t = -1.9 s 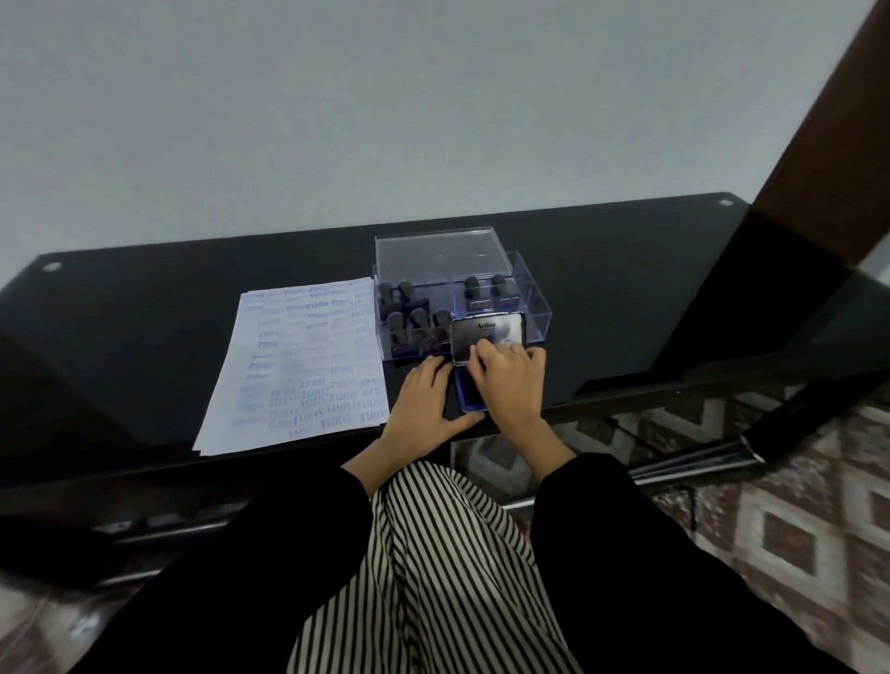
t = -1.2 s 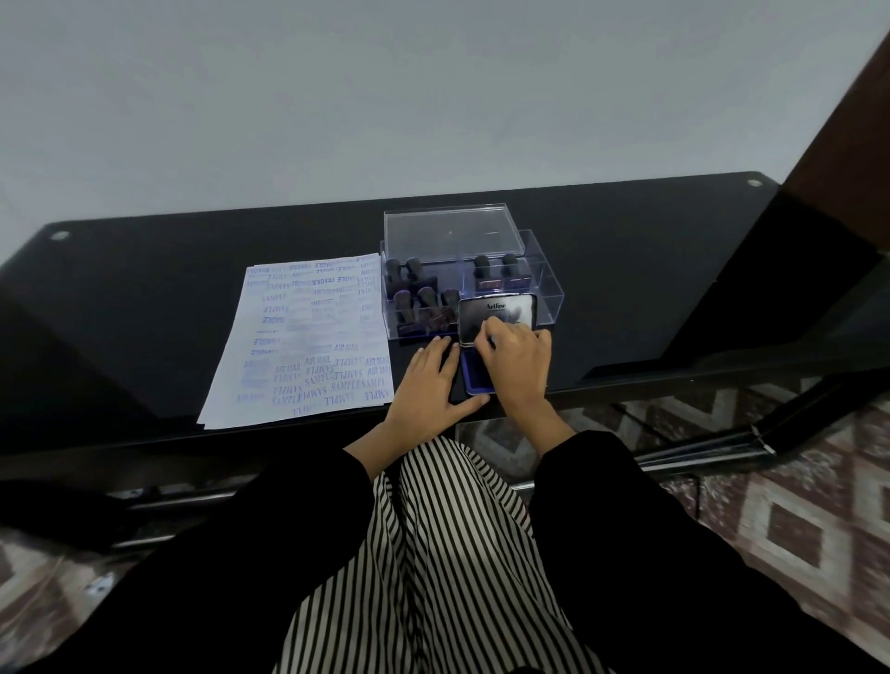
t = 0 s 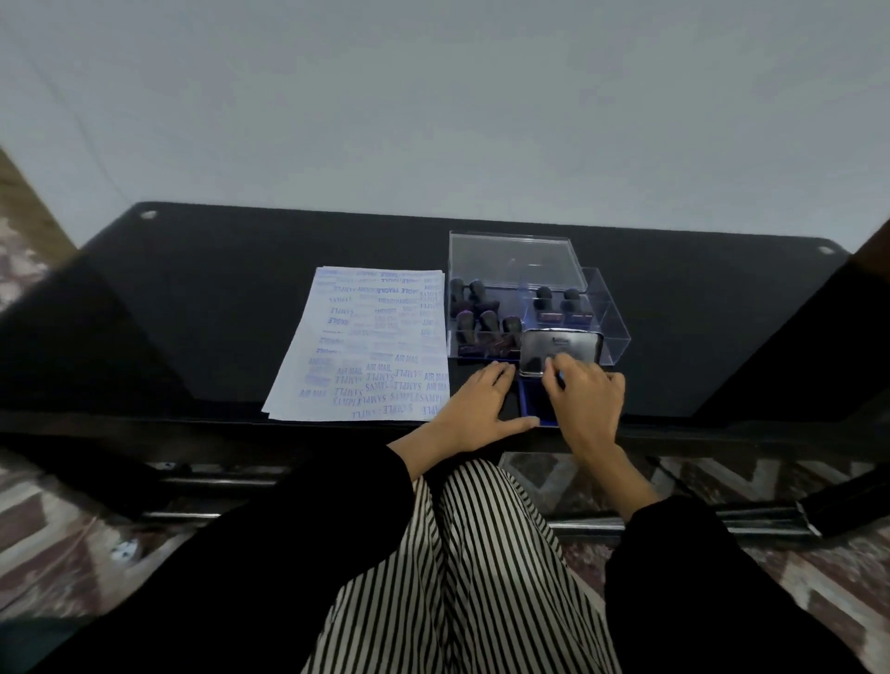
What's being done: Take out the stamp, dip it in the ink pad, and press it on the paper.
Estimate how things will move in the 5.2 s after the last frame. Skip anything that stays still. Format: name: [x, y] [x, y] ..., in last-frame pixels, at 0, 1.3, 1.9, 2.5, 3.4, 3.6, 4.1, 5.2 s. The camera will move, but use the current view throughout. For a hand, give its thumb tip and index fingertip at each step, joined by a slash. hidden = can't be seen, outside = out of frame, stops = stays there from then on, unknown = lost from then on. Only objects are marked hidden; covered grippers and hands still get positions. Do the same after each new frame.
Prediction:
black rubber stamp with blue label: hidden [319, 283] [311, 291] [311, 292] [368, 257] [413, 246] [500, 245] hidden
left hand: [536, 416]/[511, 360] [286, 292]/[278, 269] [288, 291]/[278, 271] [288, 291]/[278, 271] [284, 284]/[287, 273] [324, 270]/[331, 258] [441, 256]/[448, 238] [481, 280]/[473, 253]
right hand: [553, 368]/[558, 389] [303, 247]/[323, 271] [303, 258]/[317, 276] [302, 257]/[316, 276] [366, 215]/[376, 244] [407, 224]/[419, 231] [488, 234]/[502, 231] [485, 269]/[492, 273]

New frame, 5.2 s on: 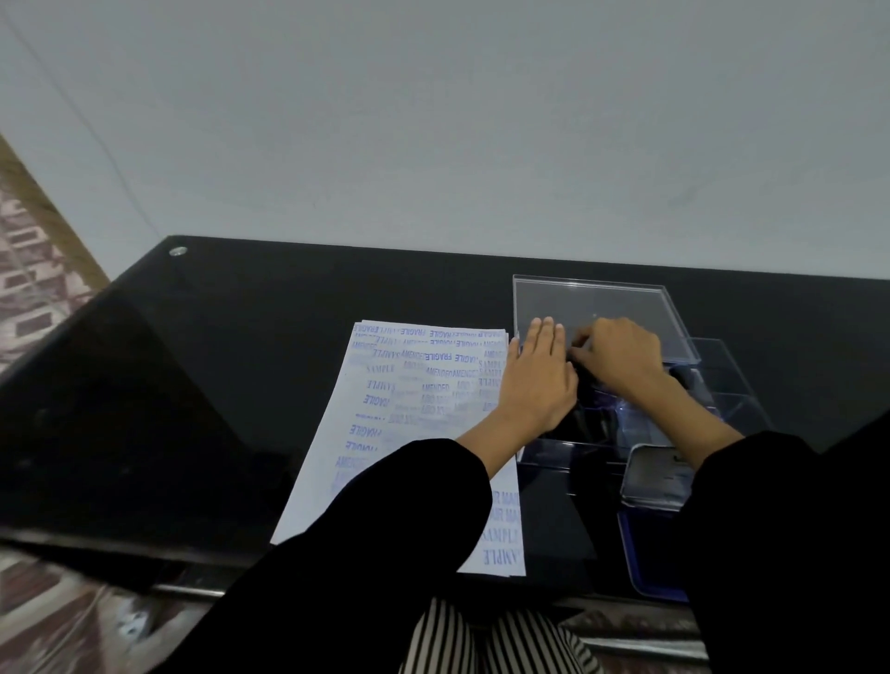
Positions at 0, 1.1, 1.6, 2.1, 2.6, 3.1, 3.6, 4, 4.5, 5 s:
black rubber stamp with blue label: hidden [623, 331] [749, 457] [768, 584] hidden hidden hidden hidden hidden hidden
left hand: [568, 357]/[556, 318] [574, 360]/[572, 327] [646, 456]/[633, 435] [656, 568]/[640, 508] [687, 597]/[627, 490] [665, 575]/[622, 483] [669, 576]/[617, 486] [667, 577]/[618, 485] [669, 579]/[619, 486] [673, 584]/[620, 487]
right hand: [570, 338]/[578, 342] [611, 322]/[633, 300] [704, 428]/[729, 395] [702, 558]/[726, 538] [693, 539]/[689, 530] [690, 518]/[686, 526] [684, 501]/[689, 520] [680, 505]/[683, 521] [681, 511]/[702, 528] [677, 513]/[696, 546]

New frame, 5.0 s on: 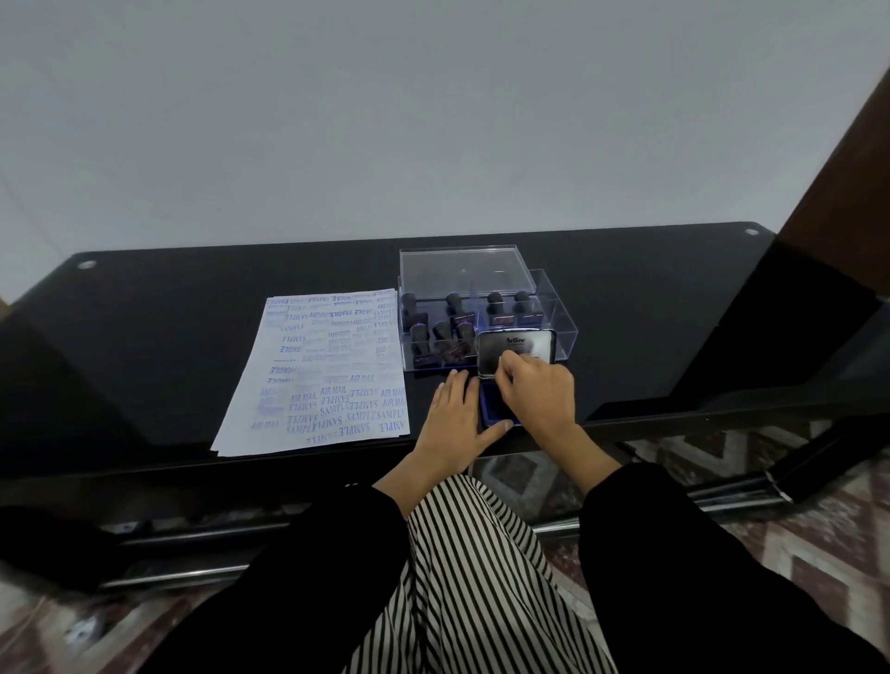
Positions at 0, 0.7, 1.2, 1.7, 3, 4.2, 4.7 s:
black rubber stamp with blue label: hidden hidden hidden hidden hidden [388, 309] [285, 313]
left hand: [508, 418]/[475, 372] [508, 418]/[475, 371] [508, 416]/[474, 371] [507, 416]/[474, 371] [505, 415]/[472, 374] [305, 349]/[309, 337] [267, 350]/[247, 328]
right hand: [509, 375]/[517, 388] [509, 375]/[517, 387] [507, 372]/[516, 384] [506, 370]/[514, 380] [509, 369]/[516, 390] [388, 287]/[396, 298] [274, 288]/[287, 300]

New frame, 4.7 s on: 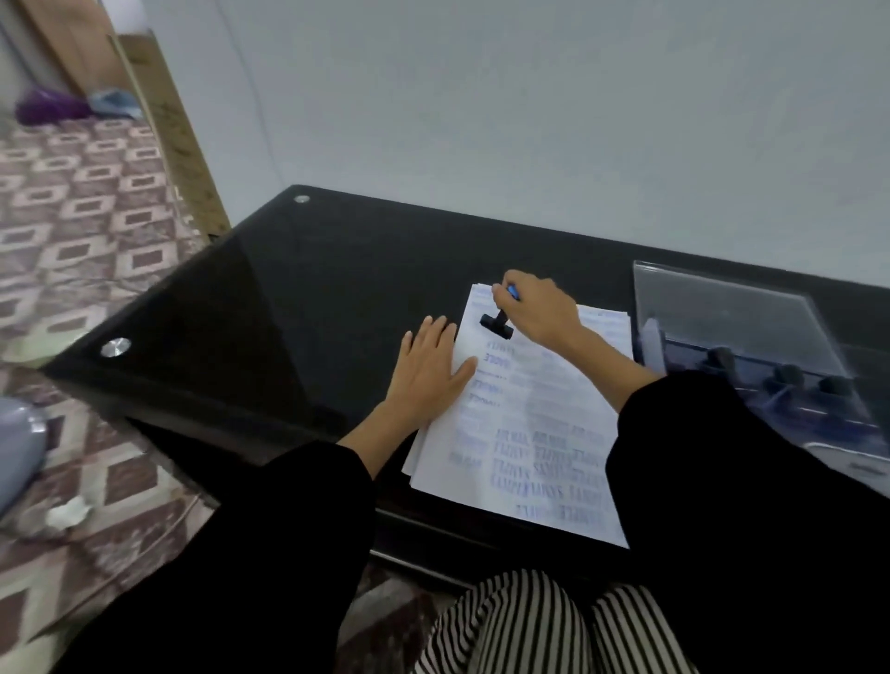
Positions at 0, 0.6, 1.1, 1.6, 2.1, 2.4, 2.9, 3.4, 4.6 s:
black rubber stamp with blue label: [502, 314] [480, 317] [472, 325] [472, 326] [467, 327] [481, 313] [513, 323] [778, 367] hidden
left hand: [471, 353]/[450, 318] [470, 354]/[450, 317] [470, 354]/[450, 316] [471, 354]/[451, 317] [473, 354]/[451, 317] [473, 354]/[449, 317] [471, 353]/[449, 316] [601, 366]/[596, 349] [839, 598]/[784, 482]
right hand: [498, 281]/[509, 300] [468, 277]/[479, 299] [466, 284]/[476, 304] [471, 284]/[476, 305] [467, 290]/[474, 304] [481, 274]/[491, 293] [518, 286]/[524, 297] [754, 353]/[777, 366] [851, 535]/outside

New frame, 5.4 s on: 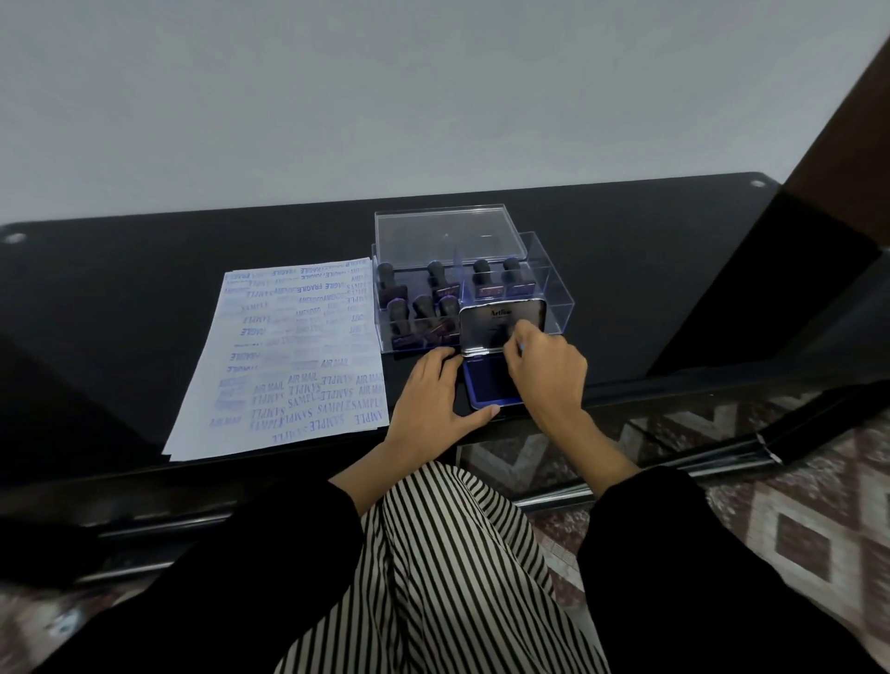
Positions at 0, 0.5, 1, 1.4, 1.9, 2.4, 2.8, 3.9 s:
black rubber stamp with blue label: hidden hidden hidden hidden [426, 270] [236, 296] [228, 307] [223, 320]
left hand: [497, 400]/[464, 344] [499, 403]/[464, 348] [497, 401]/[464, 347] [499, 401]/[466, 345] [321, 315]/[323, 306] [191, 325]/[180, 306] [198, 326]/[184, 308] [201, 331]/[181, 307]
right hand: [521, 333]/[527, 352] [521, 362]/[530, 377] [518, 324]/[526, 343] [518, 334]/[528, 353] [393, 261]/[417, 285] [218, 272]/[236, 280] [209, 286]/[222, 292] [210, 288]/[218, 296]

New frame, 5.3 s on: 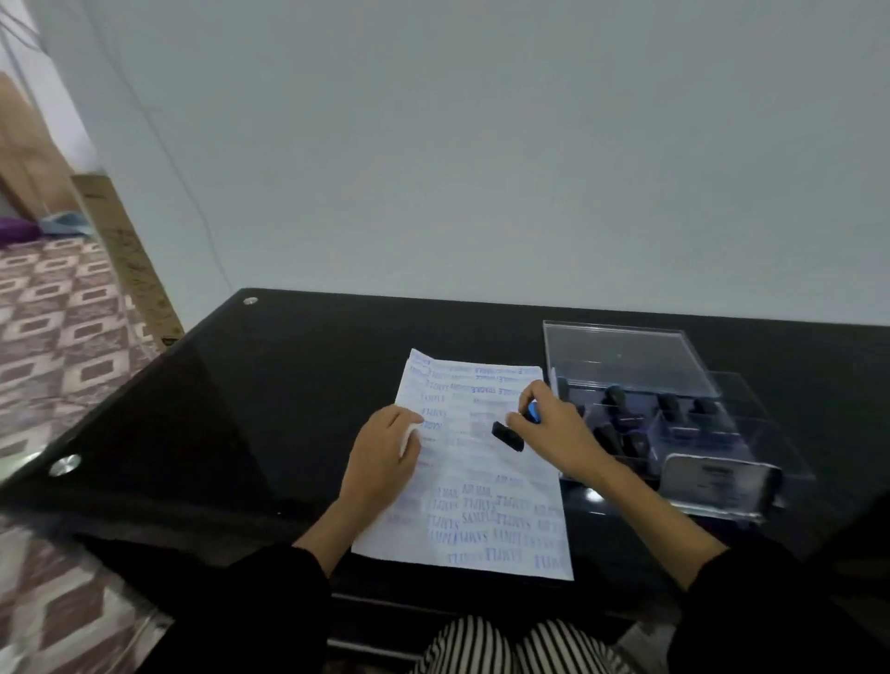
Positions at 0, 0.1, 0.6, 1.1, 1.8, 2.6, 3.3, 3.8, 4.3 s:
black rubber stamp with blue label: [517, 428] [526, 427] [647, 374] [611, 384] hidden hidden [607, 410] stops
black rubber stamp: [571, 400] [571, 400] [571, 400] hidden hidden [581, 370] [783, 487] [759, 536] hidden
left hand: [417, 426]/[420, 420] [429, 425]/[431, 410] [560, 403]/[556, 374] [588, 395]/[569, 355] [587, 396]/[568, 357] [579, 400]/[564, 367] [687, 496]/[668, 479] [729, 590]/[650, 504] [751, 611]/[660, 500]
right hand: [504, 414]/[520, 416] [519, 416]/[535, 414] [631, 352]/[654, 358] [596, 373]/[612, 362] [579, 380]/[591, 376] [575, 369]/[594, 388] [755, 486]/[778, 491] [739, 527]/[742, 529] [713, 490]/[726, 507]

